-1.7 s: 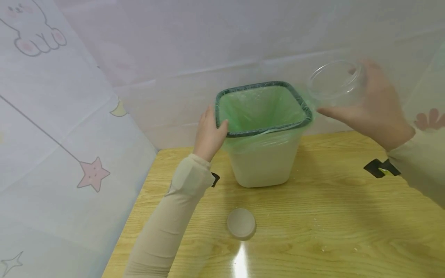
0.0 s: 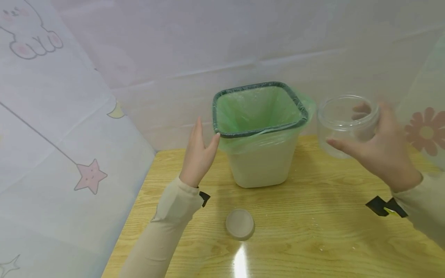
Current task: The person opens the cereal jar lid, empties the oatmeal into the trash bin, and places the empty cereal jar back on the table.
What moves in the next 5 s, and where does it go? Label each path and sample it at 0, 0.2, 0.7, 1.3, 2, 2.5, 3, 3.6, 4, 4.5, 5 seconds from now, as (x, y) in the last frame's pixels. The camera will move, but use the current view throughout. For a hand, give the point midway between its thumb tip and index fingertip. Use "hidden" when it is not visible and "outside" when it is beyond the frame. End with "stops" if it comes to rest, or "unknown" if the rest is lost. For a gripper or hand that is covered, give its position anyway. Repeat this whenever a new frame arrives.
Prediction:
clear plastic cereal jar: (347, 125) (347, 129) (346, 136) (344, 144) (339, 156) (333, 165) (328, 171) (325, 180) (321, 184) (315, 195) (310, 202)
right hand: (347, 122) (347, 127) (345, 135) (345, 144) (340, 155) (336, 165) (331, 172) (327, 181) (324, 186) (318, 195) (313, 204)

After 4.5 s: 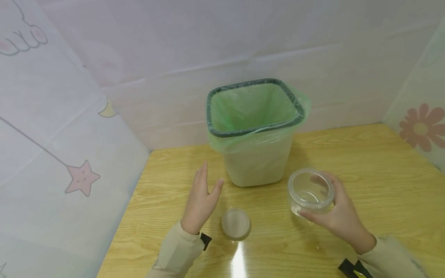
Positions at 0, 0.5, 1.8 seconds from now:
right hand: (314, 194) (310, 203) unknown

